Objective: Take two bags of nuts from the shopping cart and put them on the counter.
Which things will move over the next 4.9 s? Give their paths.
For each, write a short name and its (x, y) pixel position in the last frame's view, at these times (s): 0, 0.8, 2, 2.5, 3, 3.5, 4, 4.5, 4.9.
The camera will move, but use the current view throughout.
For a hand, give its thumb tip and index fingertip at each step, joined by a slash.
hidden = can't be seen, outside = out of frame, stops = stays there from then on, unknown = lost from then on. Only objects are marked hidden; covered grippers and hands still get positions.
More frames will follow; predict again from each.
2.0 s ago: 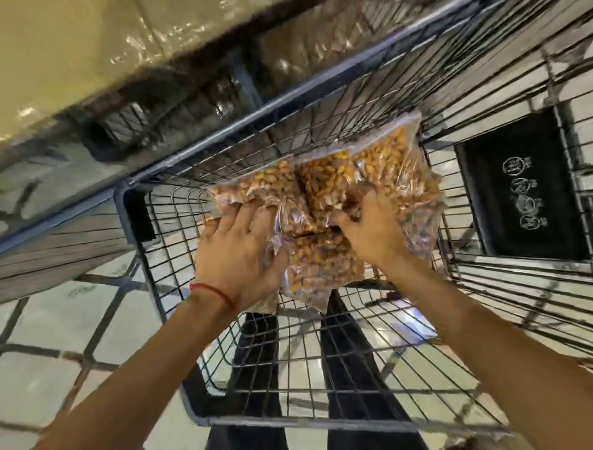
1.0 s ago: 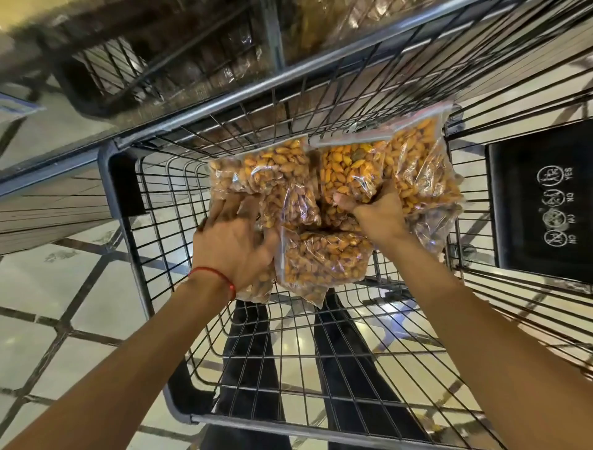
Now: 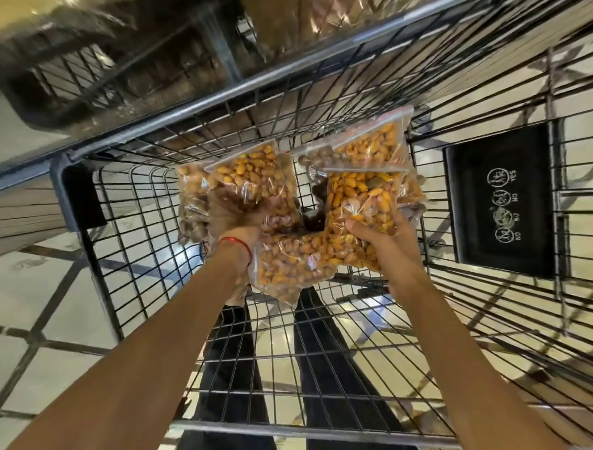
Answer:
clear bag of almonds: (363, 215) (348, 255) outside hidden hidden hidden hidden hidden hidden
clear bag of almonds: (257, 186) (212, 242) hidden hidden hidden hidden hidden hidden hidden
left hand: (267, 205)/(257, 207) (231, 252)/(225, 241) outside unknown
right hand: (341, 220)/(365, 200) (329, 269)/(346, 227) outside unknown

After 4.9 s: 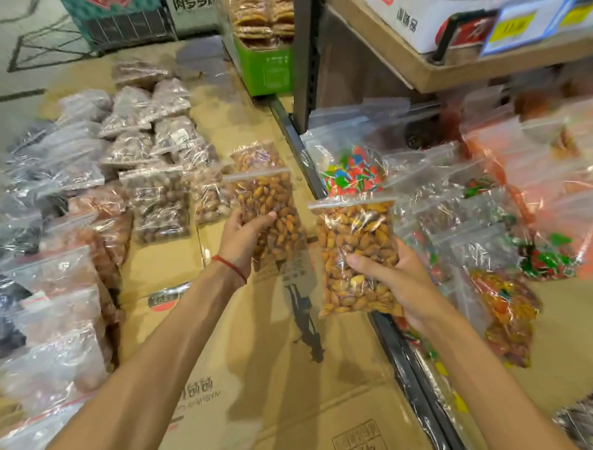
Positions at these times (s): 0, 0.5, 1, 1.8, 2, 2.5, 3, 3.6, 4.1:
clear bag of almonds: (359, 254) (348, 230) (343, 229) (327, 229) (305, 213) (277, 199) (284, 205) (291, 210) (291, 210)
clear bag of almonds: (267, 215) (266, 192) (271, 184) (259, 188) stops
left hand: (275, 219)/(265, 207) (269, 192)/(263, 192) (274, 186)/(257, 186) (257, 214)/(247, 195) (254, 236)/(247, 216) (247, 262)/(231, 242) (254, 276)/(236, 255) (293, 307)/(275, 273) (395, 389)/(378, 332)
right hand: (351, 265)/(355, 240) (340, 237)/(352, 216) (338, 234)/(346, 217) (321, 230)/(324, 221) (294, 208)/(303, 198) (272, 195)/(282, 178) (296, 211)/(307, 187) (350, 297)/(359, 263) (444, 399)/(460, 359)

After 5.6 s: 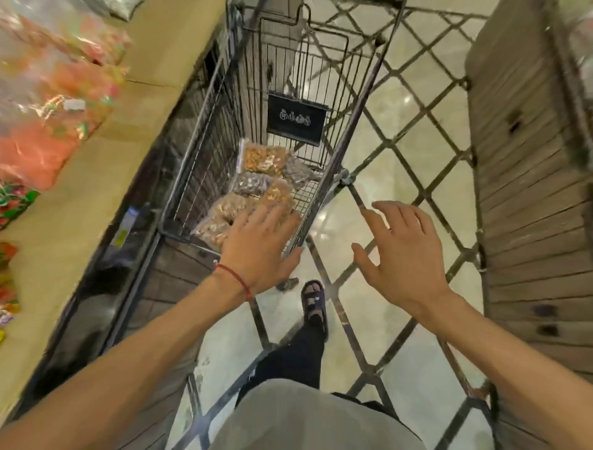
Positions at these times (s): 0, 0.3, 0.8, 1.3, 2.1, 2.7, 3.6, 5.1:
clear bag of almonds: (276, 195) (276, 195) (276, 195) (276, 195) (276, 195) (276, 195) (276, 195) (260, 207)
left hand: (302, 247)/(292, 216) (320, 172)/(310, 149) (319, 117)/(299, 107) (315, 124)/(289, 134) (274, 149)/(258, 165) (262, 159)/(251, 173) (266, 172)/(259, 189) (261, 200)/(264, 212)
right hand: (359, 240)/(371, 213) (369, 167)/(377, 148) (349, 103)/(343, 94) (331, 100)/(322, 94) (272, 137)/(265, 131) (259, 158)/(263, 160) (270, 162)/(265, 159) (263, 146)/(263, 155)

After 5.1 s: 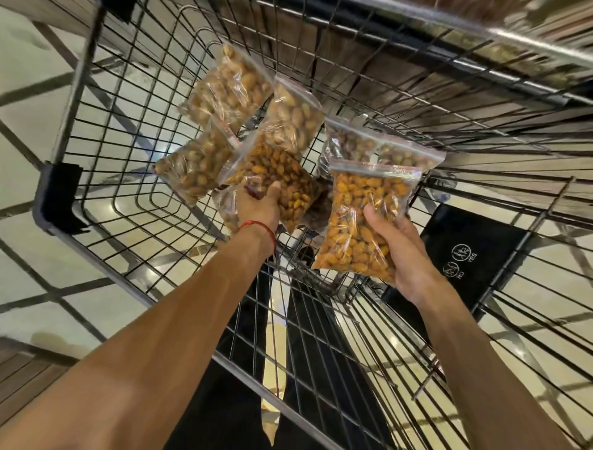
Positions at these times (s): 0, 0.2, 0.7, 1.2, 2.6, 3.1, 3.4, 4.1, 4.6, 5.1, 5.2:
clear bag of almonds: (364, 221) (367, 224) (370, 242) (252, 364) outside outside outside hidden hidden hidden hidden
clear bag of almonds: (271, 180) (268, 178) (257, 199) (56, 344) outside outside hidden hidden hidden hidden hidden
left hand: (276, 184)/(261, 186) (274, 181)/(258, 181) (256, 227)/(257, 202) outside/(77, 321) outside unknown
right hand: (366, 211)/(363, 200) (368, 216)/(363, 205) (364, 247)/(361, 226) outside/(226, 341) outside unknown

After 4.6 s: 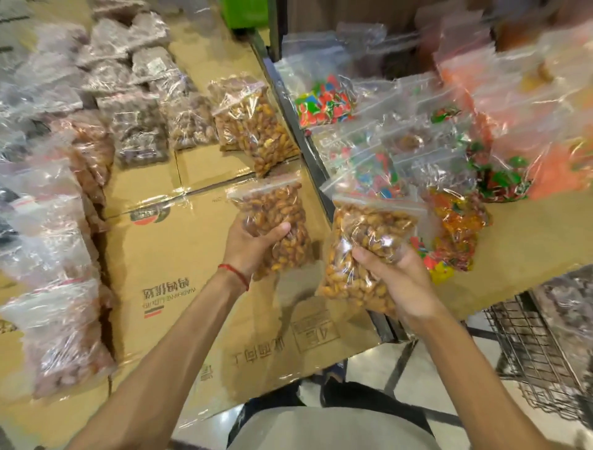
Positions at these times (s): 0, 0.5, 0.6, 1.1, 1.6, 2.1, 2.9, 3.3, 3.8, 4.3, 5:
clear bag of almonds: (369, 252) (375, 233) (377, 232) (380, 231) (329, 214) (286, 188) (290, 205) (292, 205) (292, 205) (292, 205) hidden
clear bag of almonds: (273, 224) (274, 157) (276, 157) (273, 158) (272, 150) (272, 150) (272, 150) (272, 150) (272, 150) (272, 150) hidden
left hand: (288, 229)/(274, 216) (283, 154)/(269, 143) (283, 151)/(266, 140) (276, 153)/(247, 147) (256, 215)/(241, 200) (253, 251)/(235, 239) (262, 261)/(251, 243) (267, 278)/(257, 255) (306, 316)/(300, 285) (462, 424)/(445, 376) outside
right hand: (353, 247)/(358, 233) (357, 227)/(364, 210) (358, 227)/(366, 211) (368, 225)/(373, 212) (322, 212)/(323, 200) (280, 189)/(282, 181) (306, 217)/(304, 194) (308, 277)/(312, 246) (345, 324)/(361, 296) (507, 442)/(529, 407) outside

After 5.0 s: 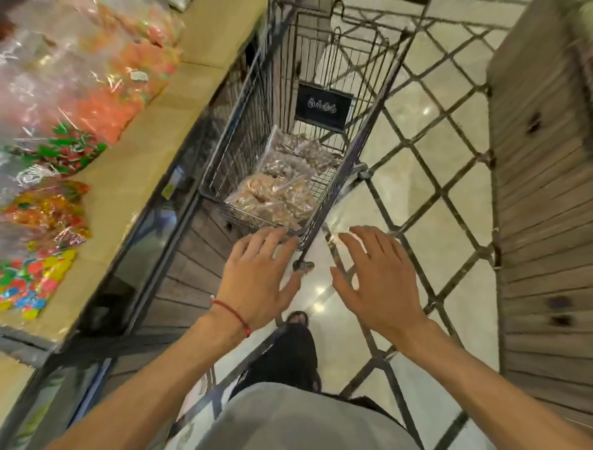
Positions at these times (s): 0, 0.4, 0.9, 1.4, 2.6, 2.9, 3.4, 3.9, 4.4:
clear bag of pale in-shell nuts: (296, 198) (296, 198) (296, 198) (296, 198) (296, 198) (296, 198) (297, 198) (288, 182) (288, 168)
left hand: (300, 272)/(291, 243) (333, 185)/(321, 169) (334, 135)/(314, 132) (342, 118)/(316, 127) (286, 180)/(273, 189) (285, 192)/(272, 202) (286, 198)/(273, 207) (290, 202)/(281, 212) (282, 209)/(268, 224)
right hand: (336, 266)/(345, 237) (361, 179)/(369, 155) (362, 124)/(359, 109) (352, 101)/(340, 94) (299, 169)/(300, 167) (301, 191)/(304, 189) (290, 191)/(300, 198) (283, 179)/(286, 187) (283, 162)/(282, 166)

